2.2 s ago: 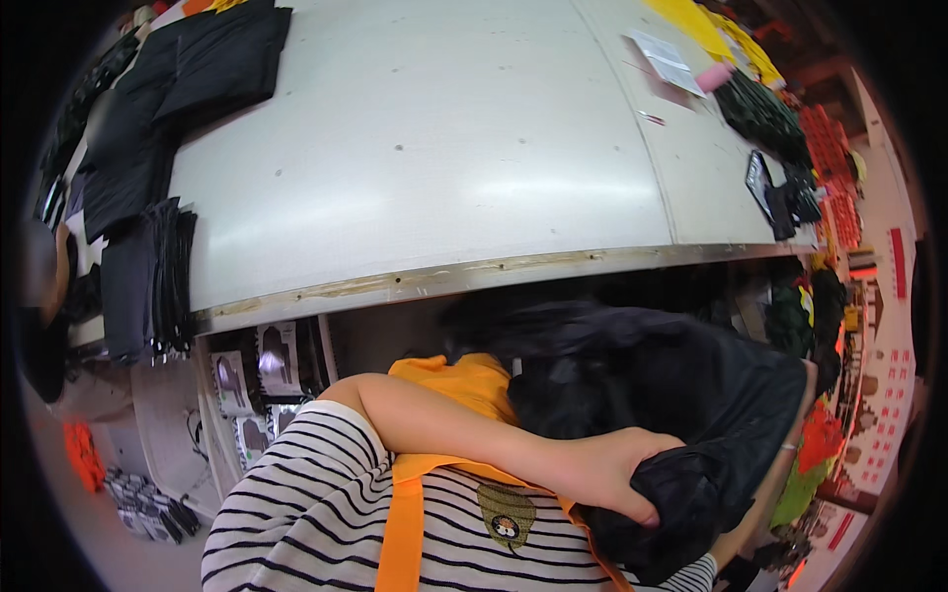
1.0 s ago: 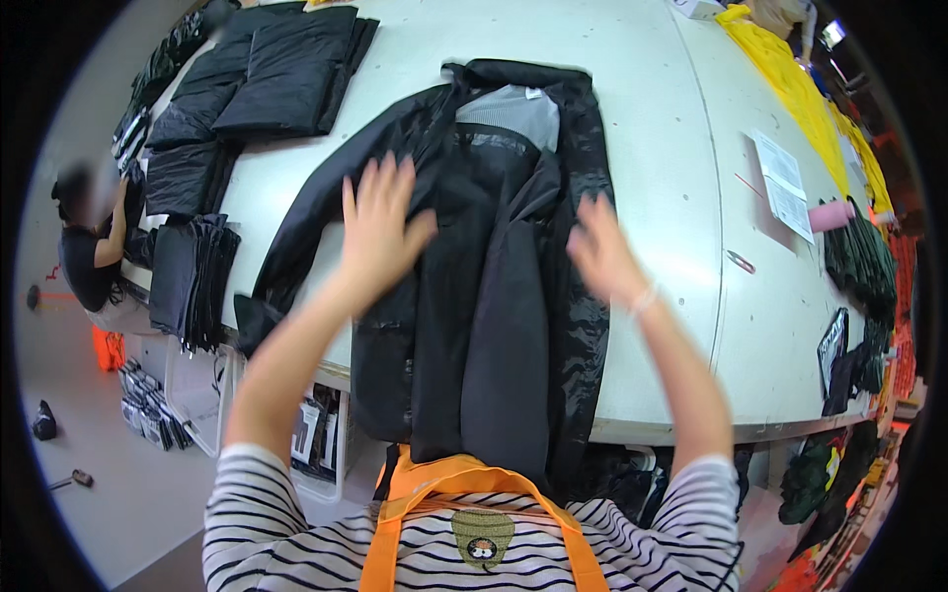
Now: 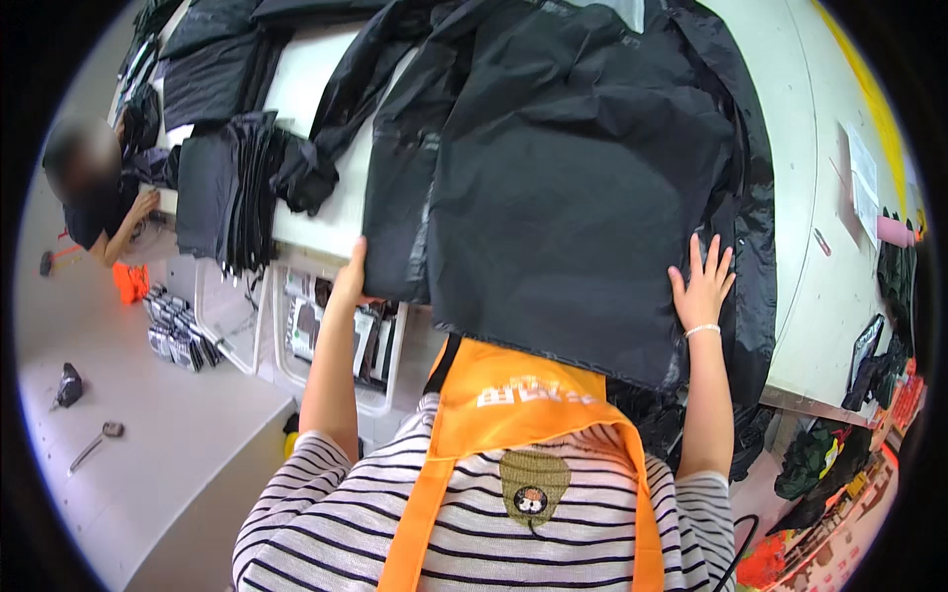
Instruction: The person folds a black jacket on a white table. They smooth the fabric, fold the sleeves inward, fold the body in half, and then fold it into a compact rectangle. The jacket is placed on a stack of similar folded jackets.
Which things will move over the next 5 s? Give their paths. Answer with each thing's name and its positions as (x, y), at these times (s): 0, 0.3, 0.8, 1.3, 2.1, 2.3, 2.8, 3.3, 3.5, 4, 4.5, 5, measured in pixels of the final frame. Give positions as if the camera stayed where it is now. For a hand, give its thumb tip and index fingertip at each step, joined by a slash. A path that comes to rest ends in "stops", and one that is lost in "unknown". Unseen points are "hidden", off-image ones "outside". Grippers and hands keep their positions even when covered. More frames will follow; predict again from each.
black jacket: (555, 185) (571, 197) (632, 213) (636, 238) (659, 250) (671, 272) (678, 281) (680, 267) (682, 257) (673, 246) (664, 217) (674, 219)
pink thread snips: (822, 243) (822, 243) (822, 243) (813, 219) (712, 305) (722, 325) (713, 331) (714, 320) (715, 311) (708, 300) stops
left hand: (362, 238)/(372, 262) (286, 254)/(283, 250) (531, 343)/(541, 329) (617, 323)/(618, 331) (658, 306)/(651, 313) (672, 314)/(667, 313) (688, 322)/(683, 314) (679, 322)/(679, 324) (672, 323)/(663, 314) (639, 280)/(627, 262) (656, 289)/(654, 285) (661, 285)/(659, 279)
right hand: (678, 269)/(697, 236) (691, 262)/(708, 230) (787, 228)/(789, 209) (814, 232)/(816, 226) (706, 303)/(703, 301) (709, 322)/(714, 312) (701, 326)/(708, 313) (688, 308)/(689, 297) (682, 297)/(681, 291) (673, 289)/(671, 283) (678, 285)/(683, 280) (686, 294)/(688, 284)

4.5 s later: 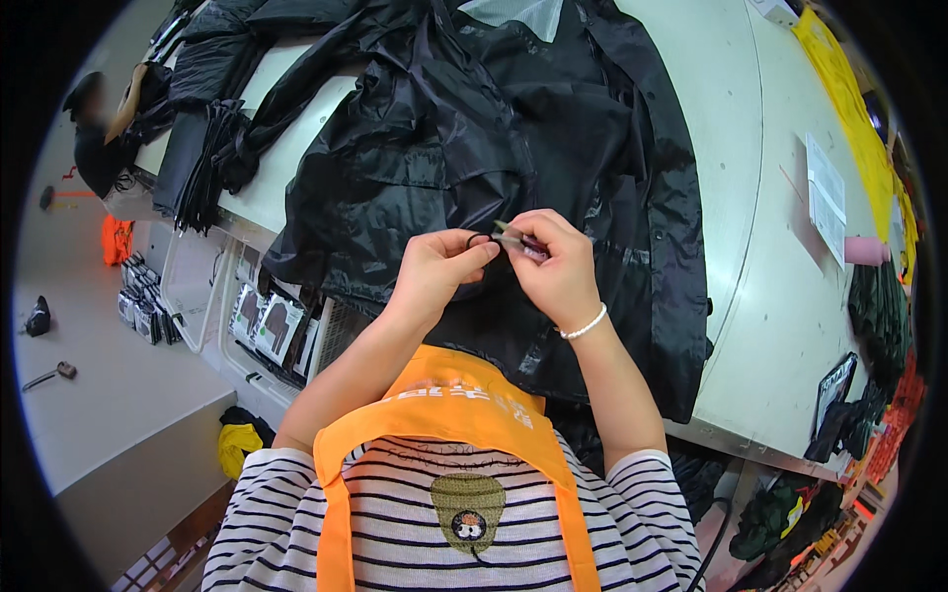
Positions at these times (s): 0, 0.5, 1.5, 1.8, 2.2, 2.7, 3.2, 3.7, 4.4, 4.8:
black jacket: (496, 170) (497, 165) (448, 172) (438, 157) (350, 138) (308, 133) (285, 133) (264, 139) (258, 147) (274, 149)
pink thread snips: (520, 243) (529, 246) (516, 242) (449, 222) (266, 135) (242, 159) (220, 178) (198, 197) (198, 190) (205, 176)
left hand: (488, 246)/(492, 245) (484, 234)/(487, 232) (471, 257)/(473, 243) (238, 168)/(222, 177) (279, 229)/(285, 220) (261, 187)/(272, 172) (255, 184)/(246, 173) (241, 190)/(225, 186) (235, 190)/(220, 191) (240, 158)/(235, 159)
right hand: (512, 241)/(515, 233) (519, 248)/(529, 242) (523, 241)/(532, 222) (478, 215)/(470, 213) (302, 151)/(323, 131) (275, 185)/(288, 162) (266, 183)/(261, 178) (240, 201)/(240, 193) (237, 202)/(245, 194) (236, 210)/(265, 154)

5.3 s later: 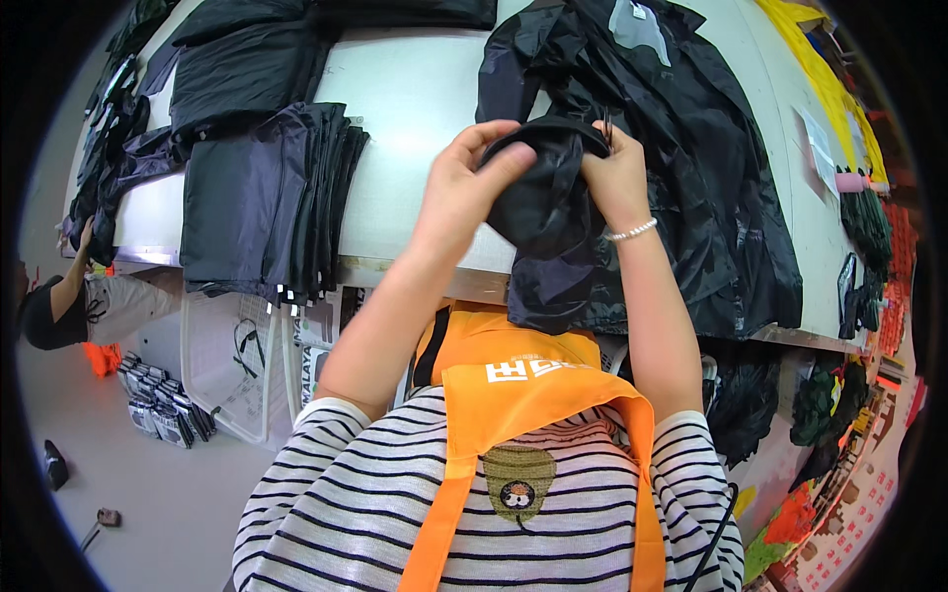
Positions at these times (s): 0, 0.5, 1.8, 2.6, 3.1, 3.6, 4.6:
black jacket: (644, 163) (646, 162) (657, 176) (620, 197) (635, 194) (700, 193) (656, 170)
pink thread snips: (607, 130) (630, 179) hidden (545, 349) hidden hidden hidden
left hand: (513, 138)/(517, 139) (499, 132)/(524, 151) (566, 174)/(568, 182) (493, 180)/(497, 179) (582, 290)/(591, 244) (514, 209)/(524, 170) (618, 217)/(597, 195)
right hand: (571, 153)/(582, 150) (583, 194)/(579, 155) (606, 243)/(587, 232) (557, 335)/(540, 322) (656, 285)/(664, 265) (782, 302)/(793, 286) (779, 266)/(792, 262)

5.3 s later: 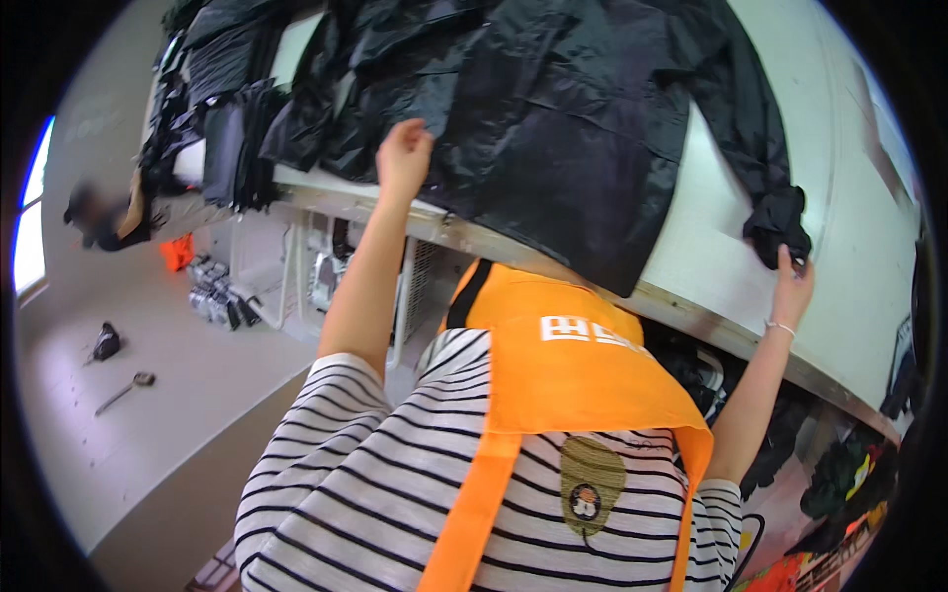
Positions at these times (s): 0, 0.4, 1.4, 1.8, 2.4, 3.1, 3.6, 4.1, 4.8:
black jacket: (511, 104) (529, 89) (524, 83) (525, 71) (533, 72) (529, 73) (534, 84) stops
pink thread snips: hidden (789, 267) (763, 250) (767, 236) (782, 250) (785, 216) (770, 225) (779, 217) (787, 268)
left hand: (430, 136)/(429, 129) (670, 211)/(681, 175) (628, 170)/(656, 184) (689, 185)/(697, 173) (703, 173)/(703, 182) (711, 198)/(705, 189) (727, 202)/(721, 193) (726, 200)/(733, 185) (695, 208)/(708, 201)
right hand: (779, 242)/(792, 245) (779, 248)/(772, 256) (715, 212)/(720, 198) (724, 219)/(718, 228) (738, 220)/(751, 200) (755, 191)/(760, 187) (744, 215)/(748, 210) (745, 212)/(741, 206) (741, 241)/(751, 229)

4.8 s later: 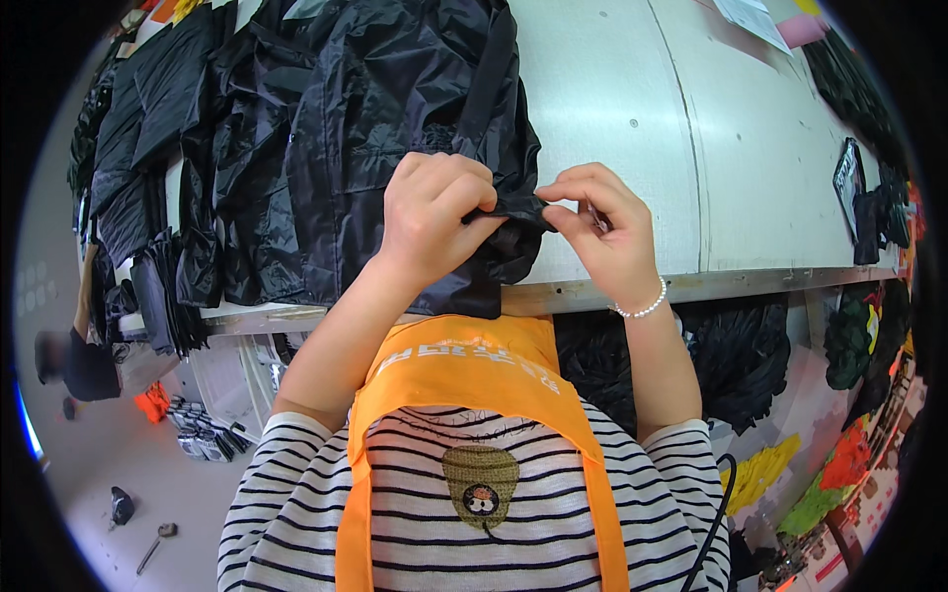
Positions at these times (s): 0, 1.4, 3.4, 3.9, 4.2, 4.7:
black jacket: (370, 148) (373, 139) (361, 142) (361, 142) (362, 145) (385, 122)
pink thread snips: (597, 219) (553, 205) (768, 214) (760, 178) stops
left hand: (488, 214)/(479, 206) (502, 169)/(458, 159) (428, 198)/(435, 203) (269, 307)/(276, 316) (287, 273)/(291, 278) (266, 305)/(279, 291)
right hand: (542, 219)/(547, 202) (514, 243)/(540, 209) (758, 210)/(771, 208) (560, 128)/(569, 87) (420, 288)/(413, 244) (401, 281)/(432, 223)

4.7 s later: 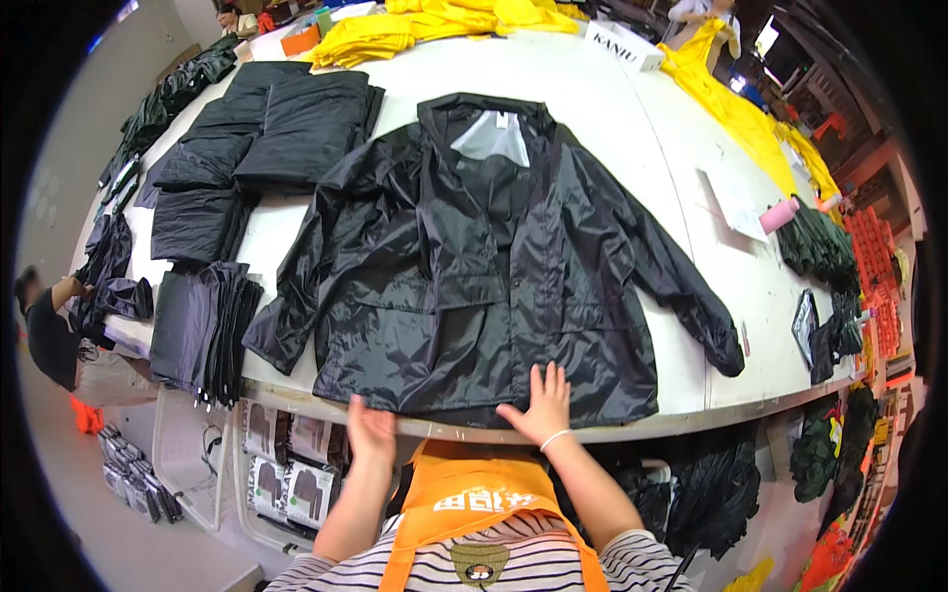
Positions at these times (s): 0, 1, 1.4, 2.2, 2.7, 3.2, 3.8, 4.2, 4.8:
black jacket: (486, 274) (482, 295) (494, 305) (495, 317) (500, 317) (498, 321) (500, 323) (488, 329) (480, 334)
left hand: (357, 396)/(371, 388) (443, 380)/(456, 380) (502, 396)/(504, 400) (510, 396)/(508, 403) (508, 396)/(502, 401) (499, 406)/(491, 414) (499, 429)/(477, 434) (484, 473)/(461, 478) (429, 472)/(429, 473)
right hand: (506, 406)/(541, 365) (557, 371)/(555, 374) (529, 394)/(527, 395) (510, 430)/(522, 417) (515, 424)/(514, 426) (520, 423)/(516, 425) (507, 426)/(508, 429) (498, 414)/(498, 411) (512, 228)/(520, 224)

